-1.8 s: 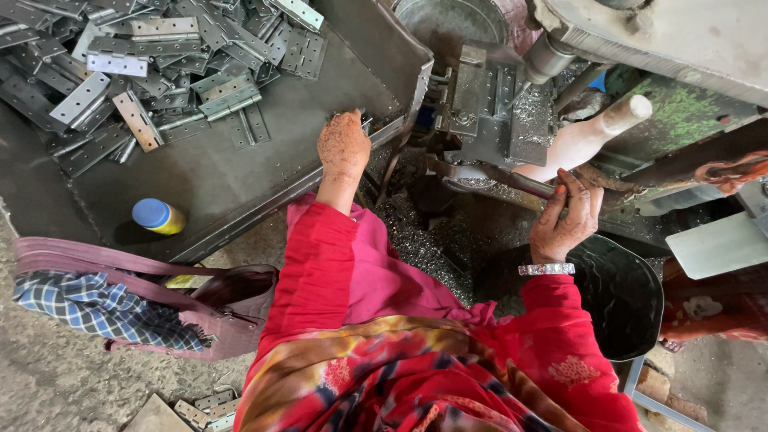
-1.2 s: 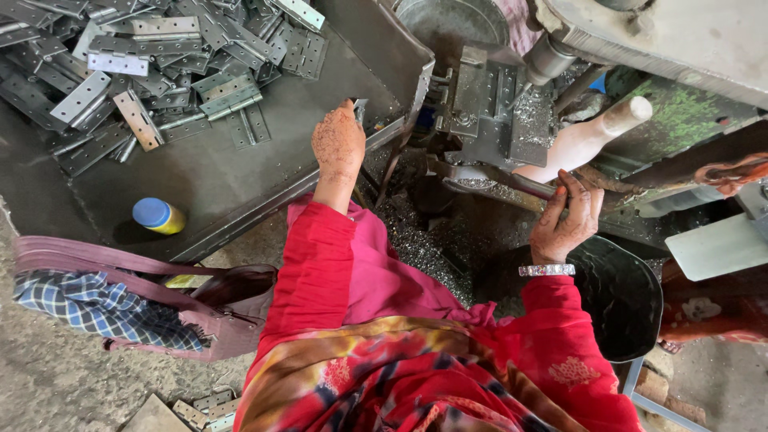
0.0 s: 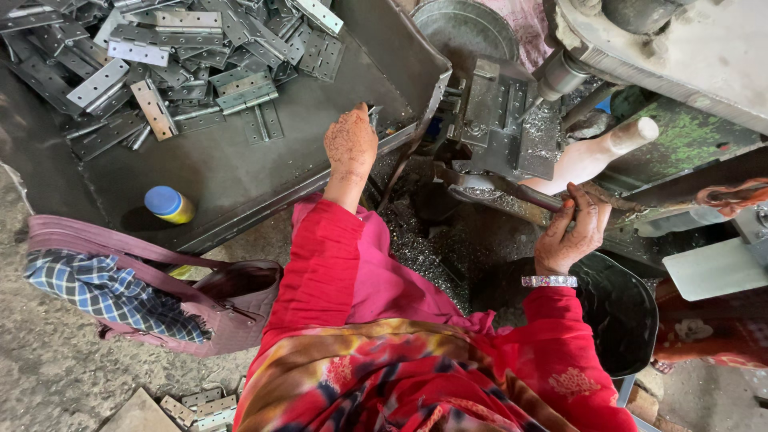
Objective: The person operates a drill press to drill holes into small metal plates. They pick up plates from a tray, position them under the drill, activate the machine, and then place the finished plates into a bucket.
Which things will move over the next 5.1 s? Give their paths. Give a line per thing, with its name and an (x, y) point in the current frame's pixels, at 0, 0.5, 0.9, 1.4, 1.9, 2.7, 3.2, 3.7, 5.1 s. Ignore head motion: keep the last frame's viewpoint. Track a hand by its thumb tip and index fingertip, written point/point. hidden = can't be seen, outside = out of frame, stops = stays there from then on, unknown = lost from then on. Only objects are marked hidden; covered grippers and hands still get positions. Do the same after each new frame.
small steel hinge: (372, 116) (373, 116) (373, 117) (372, 117) (372, 118) (377, 110) (379, 97) (377, 110) (379, 117)
bent metal drill press lever: (529, 196) (529, 195) (529, 195) (528, 194) (528, 195) (516, 191) (509, 193) (509, 188) (523, 201)
left hand: (365, 122)/(362, 115) (365, 122)/(362, 113) (366, 123)/(362, 114) (365, 122)/(362, 112) (364, 122)/(362, 113) (368, 113)/(370, 109) (370, 107)/(374, 102) (370, 119)/(371, 115) (370, 124)/(373, 116)
right hand: (574, 196)/(572, 182) (572, 197)/(572, 183) (573, 197)/(573, 182) (572, 196)/(574, 182) (571, 197)/(572, 182) (560, 196)/(571, 182) (556, 191)/(563, 183) (566, 190)/(577, 181) (559, 210)/(556, 211)

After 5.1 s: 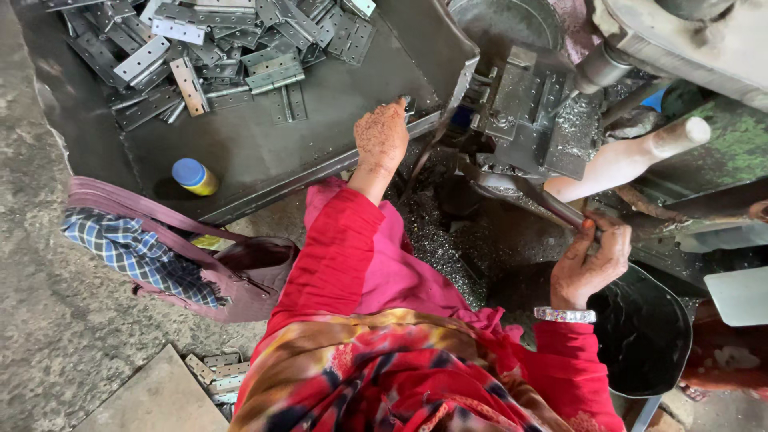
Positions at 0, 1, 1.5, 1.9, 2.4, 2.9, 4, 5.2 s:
small steel hinge: (406, 108) (536, 117) (538, 115) (529, 110) (534, 108) (541, 105) stops
bent metal drill press lever: (552, 204) (542, 243) (529, 237) (531, 212) (527, 229) (519, 249) (518, 238) (529, 232)
left hand: (396, 115)/(400, 107) (521, 181)/(531, 151) (523, 171)/(520, 144) (522, 155)/(517, 134) (524, 157)/(519, 139) (526, 156)/(522, 138) (526, 153)/(520, 137) (523, 157)/(516, 142)
right hand: (591, 217)/(588, 217) (555, 268)/(554, 260) (534, 255)/(540, 231) (538, 235)/(543, 221) (526, 248)/(538, 231) (512, 261)/(530, 255) (513, 257)/(531, 255) (524, 241)/(538, 234)

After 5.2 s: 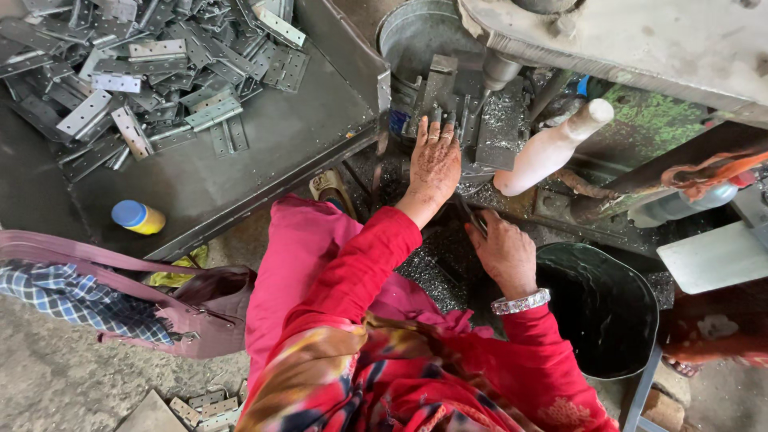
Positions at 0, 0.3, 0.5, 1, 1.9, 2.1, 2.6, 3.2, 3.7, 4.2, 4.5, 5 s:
bent metal drill press lever: (472, 217) (472, 219) (473, 218) (473, 217) (471, 217) (474, 215) (473, 221) (471, 230) (468, 237) (466, 237) (469, 217) (475, 214)
left hand: (458, 147)/(451, 135) (456, 149)/(452, 133) (456, 149)/(451, 133) (455, 149)/(452, 132) (456, 144)/(451, 131) (456, 145)/(453, 132) (454, 141)/(455, 129) (451, 140)/(454, 123) (457, 122)/(453, 108) (463, 111)/(459, 101) (467, 146)/(455, 124) (480, 120)/(488, 105)
right hand: (467, 226)/(481, 217) (467, 227)/(481, 218) (467, 226)/(480, 217) (469, 229)/(482, 217) (468, 228)/(482, 215) (468, 228)/(484, 217) (467, 235)/(483, 220) (467, 242)/(484, 236) (462, 250)/(480, 243) (463, 253)/(480, 248) (478, 226)/(495, 208) (478, 212)/(486, 205)

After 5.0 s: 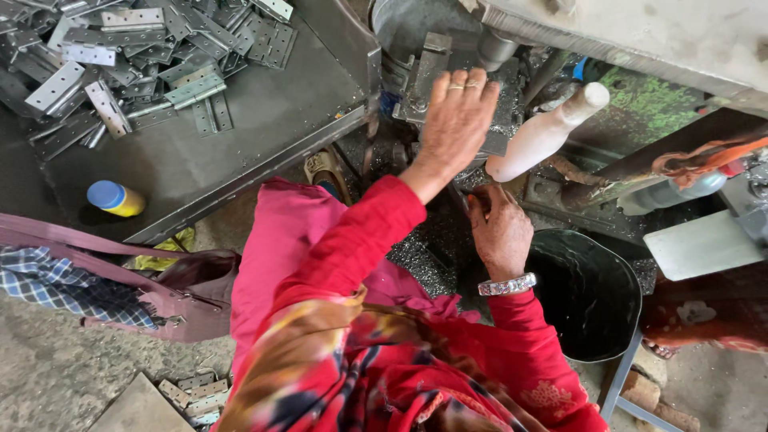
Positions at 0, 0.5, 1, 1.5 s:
small steel hinge: (463, 72) (453, 93) stops
left hand: (475, 105)/(483, 89) (451, 145)/(443, 126) (450, 145)/(447, 123) (450, 127)/(446, 113)

